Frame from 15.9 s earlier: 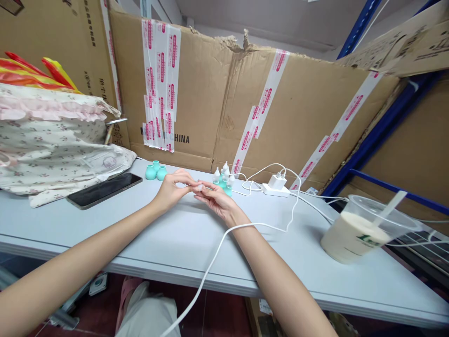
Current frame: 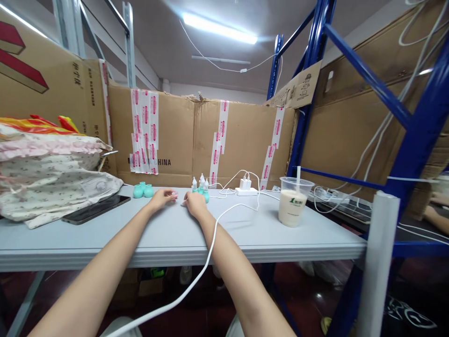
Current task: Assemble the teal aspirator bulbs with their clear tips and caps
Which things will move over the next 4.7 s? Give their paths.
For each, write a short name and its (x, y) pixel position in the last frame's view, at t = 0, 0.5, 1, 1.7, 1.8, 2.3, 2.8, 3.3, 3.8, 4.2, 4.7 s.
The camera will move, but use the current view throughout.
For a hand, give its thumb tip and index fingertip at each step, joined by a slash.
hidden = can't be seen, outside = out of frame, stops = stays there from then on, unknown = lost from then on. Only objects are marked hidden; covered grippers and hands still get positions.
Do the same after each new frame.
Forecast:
teal aspirator bulb: (138, 192) (138, 192) (138, 192) (138, 192) (138, 192) (138, 192) (138, 192) (140, 190) (157, 175) (184, 205) (182, 197)
clear aspirator collar: (173, 198) (178, 199) (179, 197) (181, 199) (181, 200) (181, 198) (190, 197) (186, 204) (188, 199) (192, 191) (189, 191)
white nozzle tip: (184, 201) (182, 198) (182, 196) (184, 200) (184, 199) (184, 198) hidden hidden hidden (195, 191) (193, 192)
left hand: (179, 196)/(177, 195) (181, 201)/(180, 199) (181, 197)/(181, 198) (183, 201)/(185, 199) (183, 203)/(186, 201) (184, 199)/(185, 198) (173, 194)/(171, 180) (138, 190)/(138, 186) (155, 175)/(152, 170) (190, 200)/(192, 194) (185, 193)/(186, 195)
right hand: (183, 203)/(185, 200) (180, 195)/(184, 195) (180, 193)/(182, 192) (181, 200)/(185, 200) (181, 202)/(185, 202) (182, 198)/(184, 193) (186, 197)/(188, 193) (183, 206)/(184, 201) (184, 202)/(187, 196) (192, 191)/(196, 189) (190, 193)/(191, 188)

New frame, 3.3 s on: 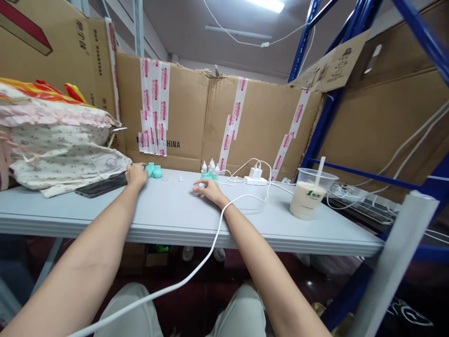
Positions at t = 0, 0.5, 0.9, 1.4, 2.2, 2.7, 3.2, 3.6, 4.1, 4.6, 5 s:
teal aspirator bulb: (149, 170) (167, 156) (194, 189) (192, 180) (192, 182) (194, 186) (193, 181) (194, 184) (198, 187) (196, 190) (199, 183)
clear aspirator collar: (196, 188) (198, 183) (203, 175) (200, 175) (197, 182) (197, 188) (198, 183) (198, 179) (198, 174) (193, 178) (198, 172)
white nozzle tip: hidden hidden (207, 175) (205, 175) (201, 182) hidden hidden hidden (199, 167) (192, 171) (198, 165)
left hand: (147, 170)/(147, 167) (166, 155)/(162, 150) (200, 185)/(202, 179) (196, 176)/(196, 179) (197, 188)/(190, 185) (198, 194)/(191, 189) (200, 188)/(193, 184) (200, 188)/(195, 183) unknown
right hand: (192, 190)/(193, 185) (194, 186)/(197, 180) (203, 175)/(206, 173) (201, 177)/(202, 172) (197, 189)/(197, 183) (198, 193)/(197, 188) (196, 188)/(196, 182) (196, 188)/(197, 181) (195, 182)/(196, 177) (193, 196)/(195, 186) (198, 190)/(200, 181)

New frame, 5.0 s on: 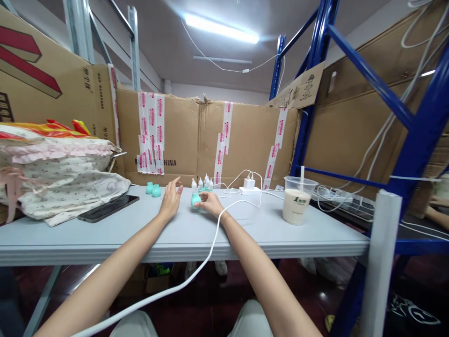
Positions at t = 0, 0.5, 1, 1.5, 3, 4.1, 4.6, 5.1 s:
teal aspirator bulb: (196, 199) (205, 190) (221, 197) hidden (221, 199) stops
clear aspirator collar: (194, 188) (206, 179) (221, 188) stops
white nozzle tip: (194, 182) (207, 173) (222, 183) stops
clear aspirator collar: (178, 196) (178, 196) (178, 196) (178, 196) (178, 196) (178, 196) (155, 195) (154, 198)
left hand: (181, 187)/(181, 179) (178, 186)/(177, 183) (174, 190)/(173, 187) (166, 188)/(168, 185) (162, 197)/(162, 194) (157, 188)/(157, 187) (155, 187)/(155, 187) (162, 199)/(156, 194)
right hand: (195, 205)/(197, 197) (204, 193)/(207, 186) (221, 199)/(222, 194) (221, 193)/(231, 184) (184, 199)/(182, 200) (174, 196)/(174, 195) (170, 195)/(168, 196) (169, 195)/(167, 197)

